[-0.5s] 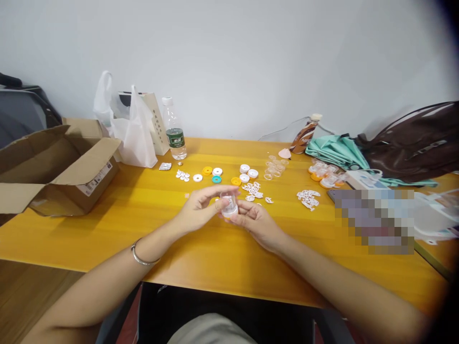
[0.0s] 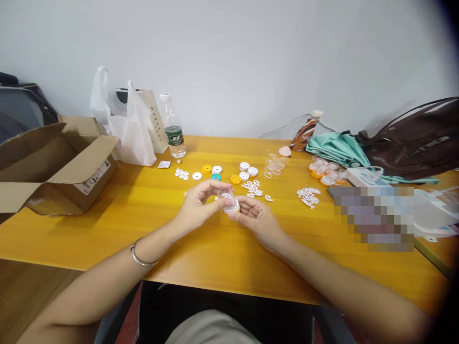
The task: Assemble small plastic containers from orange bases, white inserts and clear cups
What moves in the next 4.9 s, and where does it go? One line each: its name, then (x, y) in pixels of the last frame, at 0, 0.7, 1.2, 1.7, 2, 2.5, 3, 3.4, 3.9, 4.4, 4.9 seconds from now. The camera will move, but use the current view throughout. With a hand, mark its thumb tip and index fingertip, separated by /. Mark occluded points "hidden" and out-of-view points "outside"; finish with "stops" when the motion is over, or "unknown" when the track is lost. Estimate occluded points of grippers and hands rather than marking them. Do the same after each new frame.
left hand: (230, 201)/(230, 189) (223, 196)/(236, 187) (229, 202)/(224, 175) (228, 196)/(228, 178) (227, 199)/(226, 170) (224, 193)/(232, 182) (219, 189)/(239, 191) (226, 197)/(238, 193) (231, 207)/(241, 206) (236, 210)/(241, 195) (237, 211)/(239, 198)
right hand: (229, 214)/(227, 201) (236, 209)/(227, 206) (234, 210)/(227, 204) (235, 210)/(227, 202) (233, 215)/(227, 203) (234, 213)/(229, 201) (235, 213)/(228, 202) (235, 213)/(229, 203) (237, 215)/(229, 212) (236, 212)/(235, 202) (238, 210)/(236, 202)

